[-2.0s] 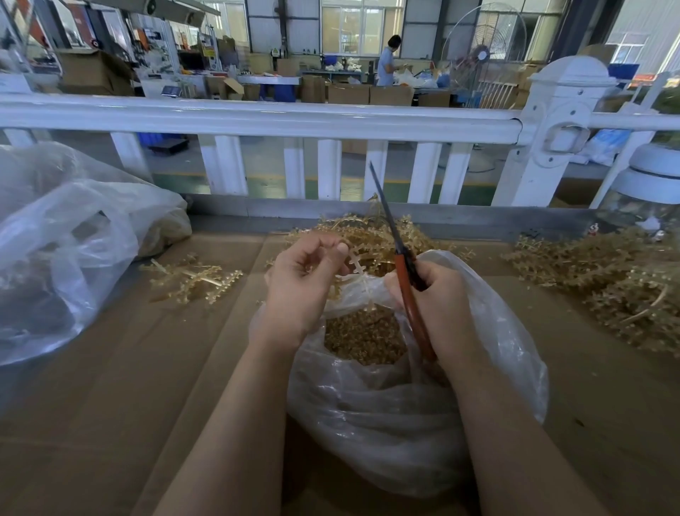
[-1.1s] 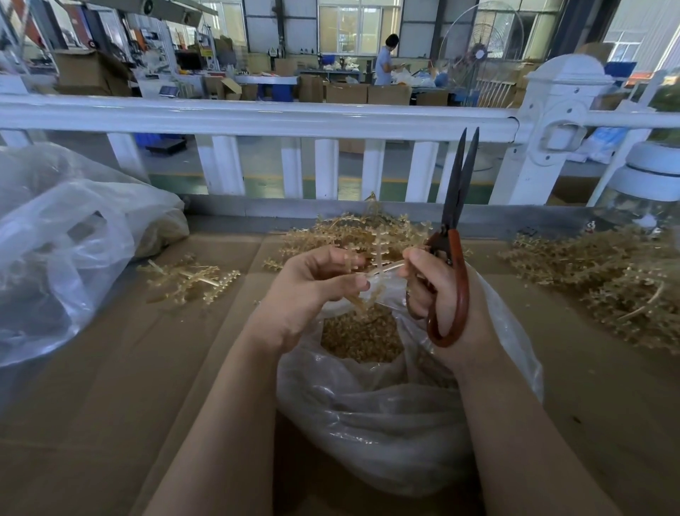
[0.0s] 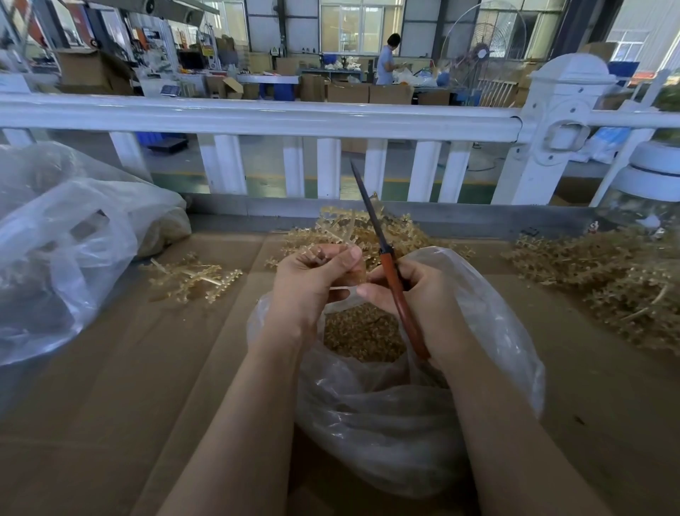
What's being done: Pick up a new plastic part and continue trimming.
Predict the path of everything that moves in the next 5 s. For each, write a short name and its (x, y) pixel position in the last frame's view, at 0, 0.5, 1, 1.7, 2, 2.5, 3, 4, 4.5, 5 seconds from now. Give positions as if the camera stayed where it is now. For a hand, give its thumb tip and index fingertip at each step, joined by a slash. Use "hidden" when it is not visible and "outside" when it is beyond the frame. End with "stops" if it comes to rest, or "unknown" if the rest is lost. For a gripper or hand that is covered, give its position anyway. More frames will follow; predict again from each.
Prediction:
red-handled scissors: (388, 256) (398, 250) (404, 252) (378, 273) (377, 277) (376, 278) (377, 277) (375, 276) stops
golden branched plastic sprig: (340, 261) (335, 254) (304, 228) (312, 233) (312, 233) (316, 235) (323, 238) (332, 242) (333, 246) (332, 248)
left hand: (357, 252)/(355, 257) (362, 265)/(361, 263) (339, 245)/(338, 241) (331, 253)/(336, 257) (331, 252)/(328, 266) (327, 264)/(334, 258) (324, 246)/(328, 255) (339, 253)/(343, 264) (332, 263)/(333, 274) (327, 267)/(320, 282)
right hand: (351, 287)/(368, 280) (365, 276)/(369, 271) (379, 265)/(389, 274) (356, 293)/(378, 279) (353, 295)/(373, 279) (352, 296)/(373, 281) (356, 294)/(370, 278) (350, 295)/(368, 275) stops

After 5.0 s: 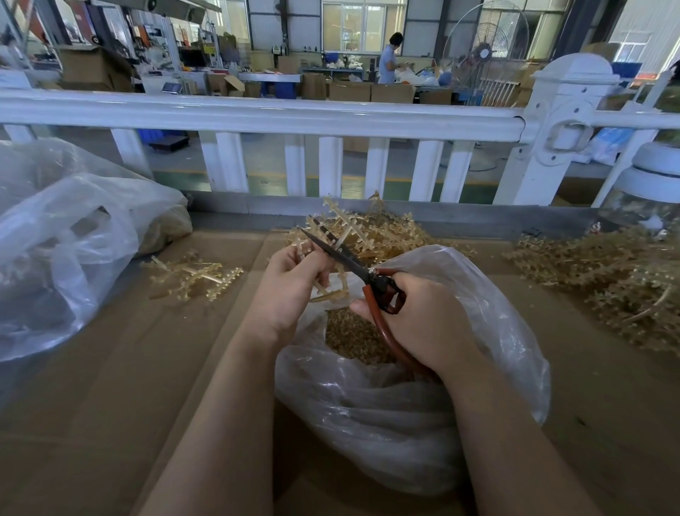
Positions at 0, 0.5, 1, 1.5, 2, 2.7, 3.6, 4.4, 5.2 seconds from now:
red-handled scissors: (374, 280) (378, 276) (398, 260) (395, 256) (392, 259) (380, 273) stops
golden branched plastic sprig: (334, 247) (327, 252) (343, 273) (352, 271) (345, 274) (330, 265) (337, 272) stops
left hand: (328, 266)/(322, 280) (320, 249)/(319, 265) (344, 264)/(348, 271) (370, 276)/(377, 280) (350, 273)/(355, 283) (339, 258)/(342, 258) (342, 266)/(341, 263) (349, 261)/(349, 261) (343, 255)/(344, 254)
right hand: (352, 299)/(364, 276) (358, 295)/(375, 272) (380, 272)/(388, 286) (374, 274)/(378, 284) (374, 273)/(379, 286) (355, 290)/(380, 279) (357, 288)/(388, 288) stops

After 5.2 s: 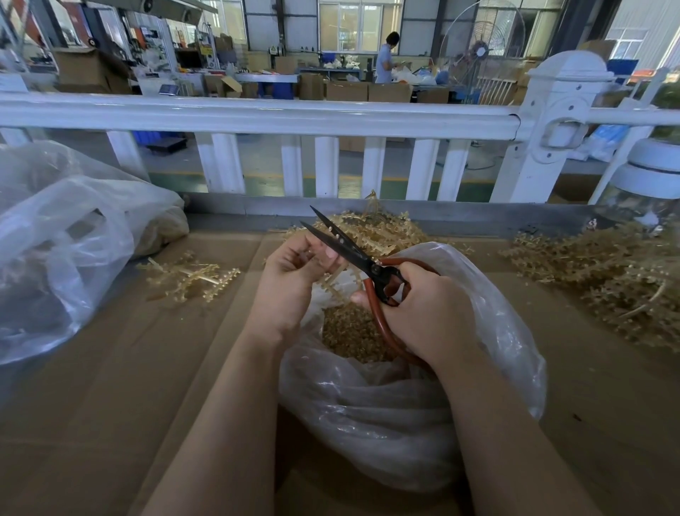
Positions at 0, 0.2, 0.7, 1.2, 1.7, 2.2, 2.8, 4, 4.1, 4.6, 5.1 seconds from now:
red-handled scissors: (376, 272) (376, 271) (377, 272) (377, 271) (376, 273) (376, 273) (388, 256) (408, 244) (402, 243) (399, 248) (380, 262)
golden branched plastic sprig: (334, 266) (334, 266) (337, 268) (340, 269) (342, 269) (342, 270) (341, 268) (364, 244) (357, 242) (343, 230) (300, 242)
left hand: (338, 255)/(339, 253) (338, 256)/(342, 254) (338, 254)/(345, 250) (331, 255)/(342, 249) (330, 258)/(343, 246) (332, 257)/(346, 246) (328, 253)/(332, 248) (356, 262)/(363, 259) (351, 260)/(358, 255) (324, 247)/(326, 236) (306, 241)/(302, 241)
right hand: (356, 289)/(379, 285) (356, 288)/(381, 284) (355, 289)/(378, 282) (354, 288)/(381, 281) (355, 289)/(383, 287) (353, 292)/(387, 294) (362, 272)/(369, 280) (376, 266)/(389, 263) (370, 267)/(385, 265) (369, 263)/(380, 267) (355, 281)/(369, 279)

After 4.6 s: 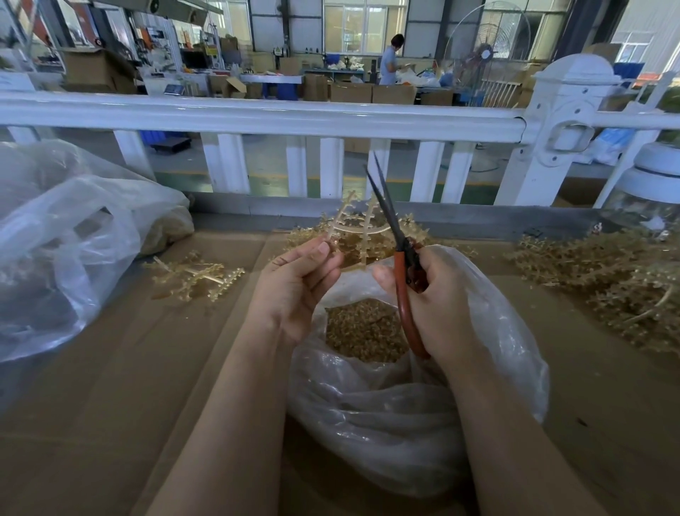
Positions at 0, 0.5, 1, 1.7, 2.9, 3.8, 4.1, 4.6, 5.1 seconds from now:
red-handled scissors: (405, 250) (386, 264) (374, 275) (374, 276) (377, 274) (391, 260) (396, 255) (390, 256) (390, 257)
golden branched plastic sprig: (348, 232) (305, 243) (298, 229) (301, 222) (326, 228) (336, 243) (351, 257) (357, 271) (341, 250)
left hand: (329, 249)/(331, 238) (311, 242)/(308, 242) (328, 257)/(318, 245) (327, 257)/(319, 245) (335, 262)/(342, 258) (345, 258)/(346, 256) (363, 275)/(363, 269) (368, 264)/(364, 277) (351, 254)/(347, 259)
right hand: (375, 265)/(385, 269) (361, 283)/(374, 281) (350, 296)/(373, 275) (351, 297)/(378, 285) (354, 292)/(382, 282) (365, 275)/(377, 281) (368, 264)/(383, 296) (372, 270)/(376, 286) (362, 277)/(378, 279)

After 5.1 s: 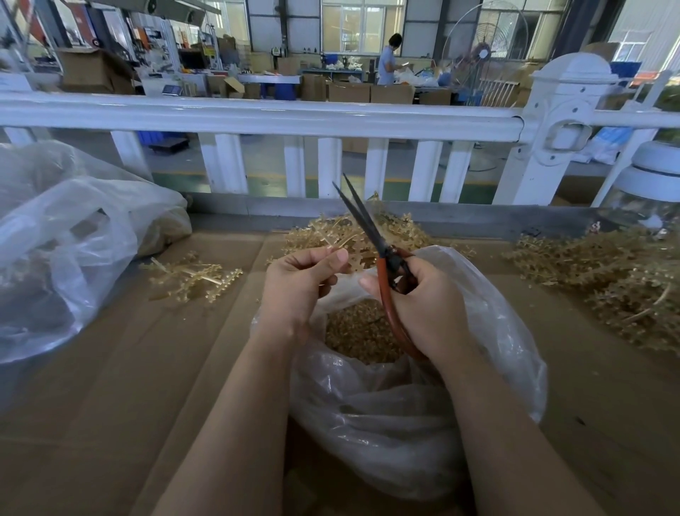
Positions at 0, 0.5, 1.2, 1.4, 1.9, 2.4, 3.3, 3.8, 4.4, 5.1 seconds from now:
red-handled scissors: (389, 256) (379, 271) (378, 270) (377, 270) (376, 270) (382, 261) (378, 262) (401, 252) (376, 272) (375, 271)
golden branched plastic sprig: (340, 249) (340, 252) (339, 255) (338, 255) (338, 253) (348, 269) (342, 266) (337, 259) (338, 264) (341, 256)
left hand: (350, 254)/(346, 259) (337, 255)/(345, 262) (334, 250)/(341, 257) (331, 250)/(336, 258) (331, 248)/(334, 250) (356, 260)/(359, 268) (340, 253)/(345, 270) (332, 251)/(327, 247) (334, 259)/(340, 258) (339, 256)/(338, 251)
right hand: (361, 277)/(377, 278) (351, 297)/(379, 275) (355, 293)/(387, 290) (353, 291)/(386, 293) (354, 293)/(383, 292) (358, 274)/(370, 288) (372, 274)/(381, 295) (369, 266)/(392, 270) (349, 294)/(380, 282) (351, 293)/(387, 298)

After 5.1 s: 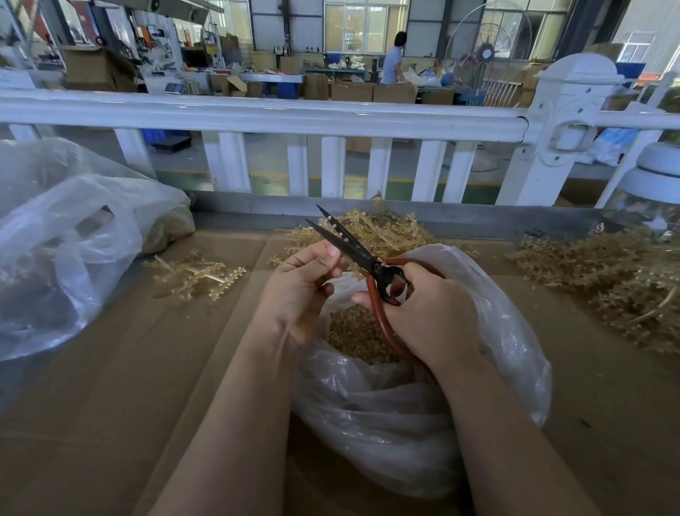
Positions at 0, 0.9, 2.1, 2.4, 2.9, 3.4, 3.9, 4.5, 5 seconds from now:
red-handled scissors: (379, 270) (381, 271) (383, 270) (382, 270) (383, 269) (379, 271) (412, 253) (415, 251) (409, 254)
golden branched plastic sprig: (345, 255) (347, 255) (351, 259) (350, 261) (350, 260) (340, 260) (336, 254) (328, 239) (214, 275)
left hand: (344, 256)/(343, 250) (335, 250)/(340, 248) (338, 245)/(343, 249) (338, 245)/(344, 246) (339, 246)/(345, 247) (334, 242)/(341, 243) (303, 243)/(309, 240) (281, 234)/(287, 231) (195, 266)/(196, 263)
right hand: (355, 292)/(391, 298) (357, 289)/(394, 295) (358, 288)/(395, 292) (356, 288)/(393, 293) (362, 287)/(393, 294) (356, 291)/(387, 292) (391, 260)/(398, 285) stops

